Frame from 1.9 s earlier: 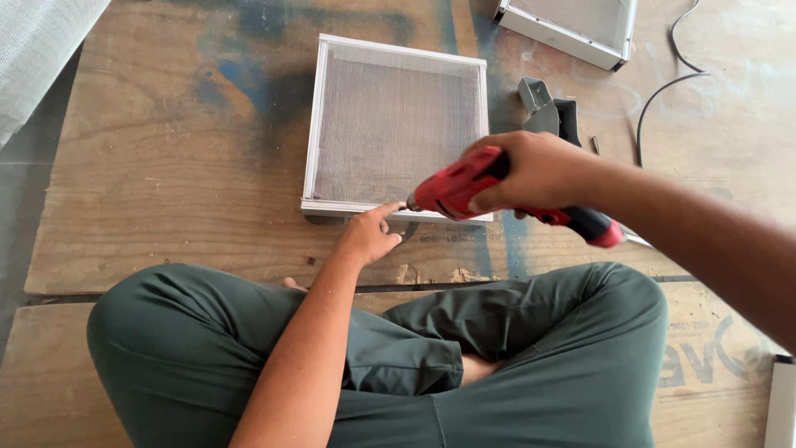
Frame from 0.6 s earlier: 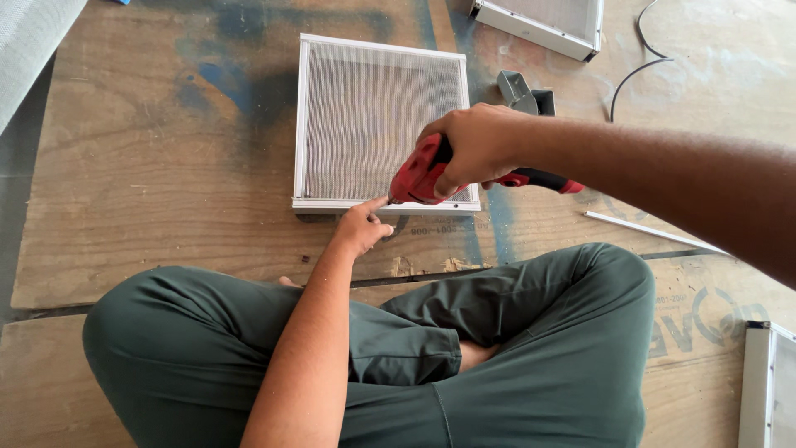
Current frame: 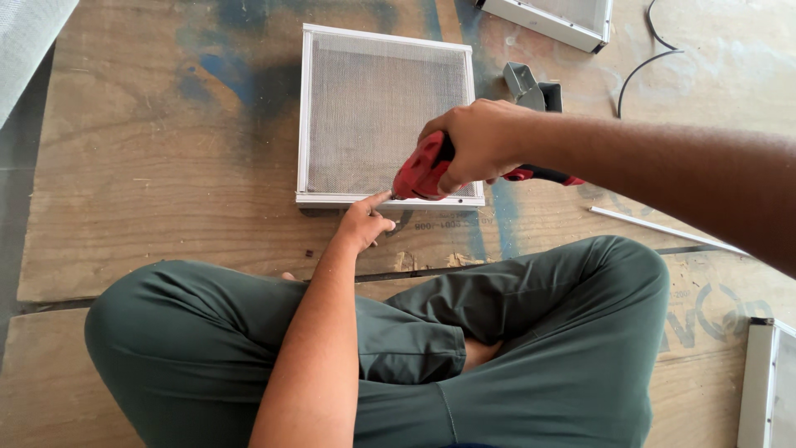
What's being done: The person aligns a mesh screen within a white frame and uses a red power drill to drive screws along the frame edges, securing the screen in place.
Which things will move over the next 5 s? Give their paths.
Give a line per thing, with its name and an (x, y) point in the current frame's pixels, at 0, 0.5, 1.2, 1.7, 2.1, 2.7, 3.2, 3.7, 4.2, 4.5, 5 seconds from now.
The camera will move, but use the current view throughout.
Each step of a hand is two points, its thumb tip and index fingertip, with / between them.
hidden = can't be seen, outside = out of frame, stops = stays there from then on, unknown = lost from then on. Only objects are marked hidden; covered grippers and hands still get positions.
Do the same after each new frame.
red power drill: (433, 167) (429, 167) (425, 171) (453, 162) (431, 144) (423, 179) (421, 180) (419, 171) (403, 166) (395, 163) (350, 153)
left hand: (396, 225)/(394, 187) (381, 192)/(380, 219) (386, 194)/(381, 209) (317, 198)/(294, 219) (322, 197)/(291, 213) (303, 177)/(306, 148) (316, 182)/(325, 153) (291, 177)/(277, 142) (319, 195)/(306, 201) (317, 197)/(309, 198) (320, 197)/(313, 202)
right hand: (447, 195)/(429, 147) (451, 198)/(431, 146) (454, 197)/(422, 151) (456, 188)/(441, 144) (430, 168)/(422, 125) (425, 196)/(414, 160) (424, 197)/(411, 157) (424, 190)/(409, 146) (407, 194)/(391, 146) (396, 189)/(388, 143) (354, 176)/(347, 142)

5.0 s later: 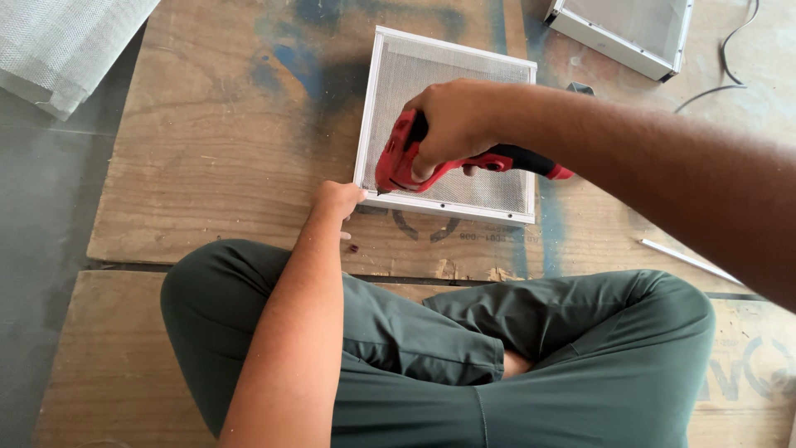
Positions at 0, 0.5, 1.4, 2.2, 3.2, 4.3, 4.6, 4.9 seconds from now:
red power drill: (417, 156) (409, 159) (404, 160) (403, 161) (395, 168) (587, 173) (613, 155) (658, 159)
white frame with mesh screen: (448, 124) (448, 124) (448, 124) (448, 124) (448, 124) (370, 127) (414, 140) (427, 149)
left hand: (366, 194)/(357, 198) (366, 194)/(356, 197) (366, 193)/(353, 194) (365, 191)/(352, 191) (366, 195)/(348, 195) (269, 151)/(250, 154) (321, 83)/(308, 71) (345, 79)/(331, 66)
right hand: (420, 179)/(413, 145) (424, 184)/(411, 150) (429, 187)/(402, 147) (427, 184)/(397, 146) (426, 195)/(391, 150) (615, 174)/(591, 168) (646, 165)/(615, 155) (694, 172)/(653, 157)

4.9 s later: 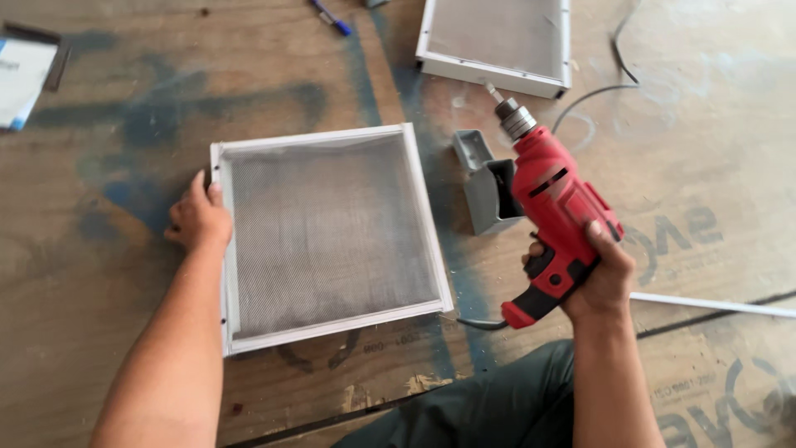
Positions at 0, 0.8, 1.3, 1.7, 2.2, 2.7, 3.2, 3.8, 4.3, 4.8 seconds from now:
red power drill: (557, 212) (605, 197) (592, 191) (590, 189) (592, 191) (529, 203) (442, 273) (452, 310) (540, 315) (534, 327)
left hand: (218, 183)/(201, 171) (476, 201)/(480, 186) (471, 183)/(467, 187) (470, 187)/(467, 186) (474, 162)/(470, 162) (381, 188)/(386, 188) (277, 214)/(281, 210) (296, 290)/(302, 292) (383, 295)/(394, 298) (387, 308)/(397, 309)
right hand: (595, 227)/(555, 205) (641, 219)/(589, 188) (627, 212)/(578, 188) (622, 211)/(577, 187) (623, 210)/(579, 186) (559, 222)/(522, 205) (471, 291)/(442, 239) (480, 348)/(447, 276) (556, 360)/(515, 273) (550, 375)/(506, 284)

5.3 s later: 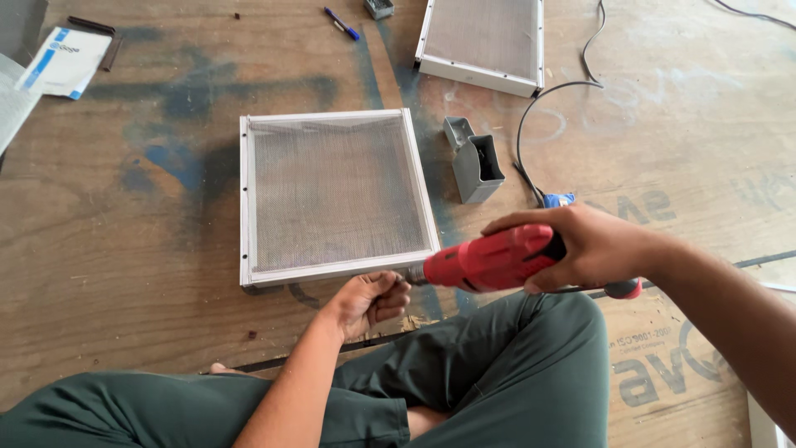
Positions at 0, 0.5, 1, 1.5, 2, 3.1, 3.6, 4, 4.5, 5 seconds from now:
red power drill: (504, 259) (501, 268) (496, 252) (491, 245) (494, 244) (442, 226) (438, 228) (440, 227) (436, 229) (432, 232)
left hand: (389, 273)/(400, 283) (395, 262)/(404, 276) (411, 263)/(418, 258) (413, 265)/(419, 256) (416, 264)/(422, 257) (399, 259)/(411, 276) stops
right hand: (527, 297)/(481, 230) (525, 310)/(481, 237) (512, 289)/(479, 223) (503, 279)/(475, 216) (497, 271)/(481, 213) (472, 255)/(440, 211) (468, 256)/(434, 213) (467, 255)/(435, 214) (467, 255)/(431, 214) (458, 257)/(424, 218)

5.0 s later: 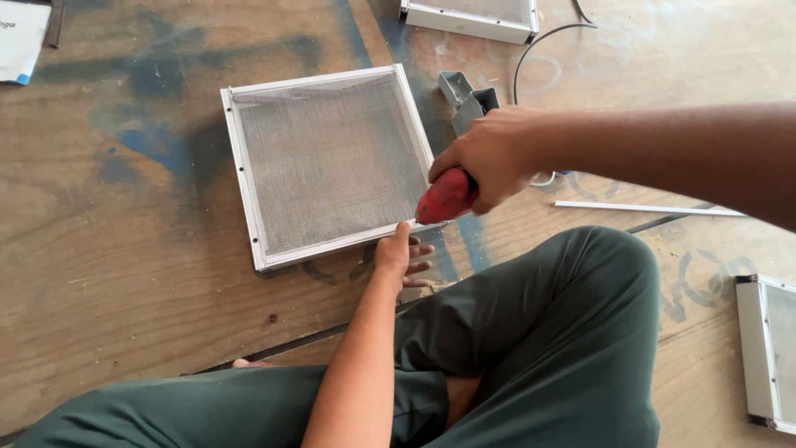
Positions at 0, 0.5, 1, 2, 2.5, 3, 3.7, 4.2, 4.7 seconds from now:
red power drill: (448, 197) (447, 192) (453, 194) (446, 194) (470, 188) (451, 228) (456, 231) (476, 210) (457, 203)
left hand: (407, 225)/(417, 241) (409, 227)/(418, 241) (410, 225)/(418, 239) (406, 221)/(415, 237) (332, 252)/(338, 221) (327, 236)/(303, 184) (339, 241)/(337, 188) (363, 229)/(343, 213) (365, 227)/(374, 244)
right hand: (478, 219)/(437, 182) (482, 214)/(442, 179) (484, 216)/(443, 178) (478, 212)/(442, 175) (481, 206)/(461, 166) (465, 249)/(440, 200) (467, 251)/(441, 206) (484, 231)/(464, 189) (458, 226)/(442, 180)

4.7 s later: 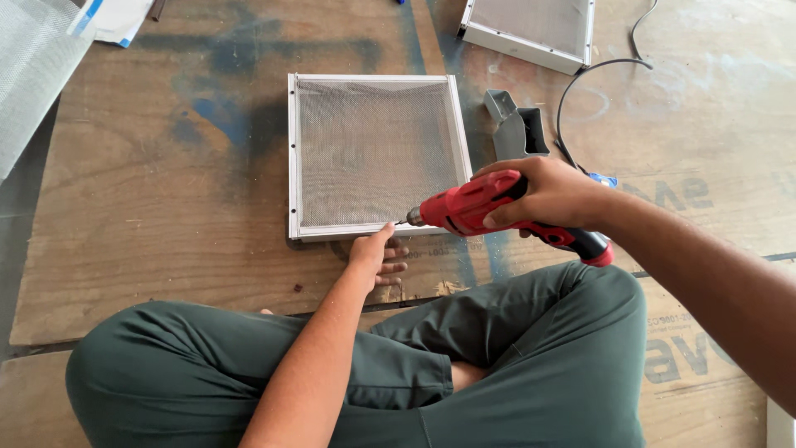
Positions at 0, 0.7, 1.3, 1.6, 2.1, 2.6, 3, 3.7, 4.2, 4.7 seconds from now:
red power drill: (488, 205) (484, 205) (450, 199) (444, 197) (431, 199) (422, 198) (427, 198) (488, 182) (601, 159) (597, 155)
left hand: (394, 223)/(399, 241) (394, 224)/(398, 242) (393, 225)/(401, 241) (393, 226)/(399, 241) (393, 227)/(400, 239) (394, 227)/(401, 239) (395, 227)/(403, 237) (372, 225)/(383, 244) (424, 197)/(413, 213) (502, 133)/(499, 121)
right hand: (486, 226)/(477, 182) (483, 226)/(473, 180) (464, 227)/(447, 182) (466, 226)/(444, 180) (460, 227)/(435, 181) (458, 221)/(422, 182) (457, 224)/(428, 180) (489, 195)/(475, 162) (638, 171)/(598, 154) (628, 167)/(593, 151)

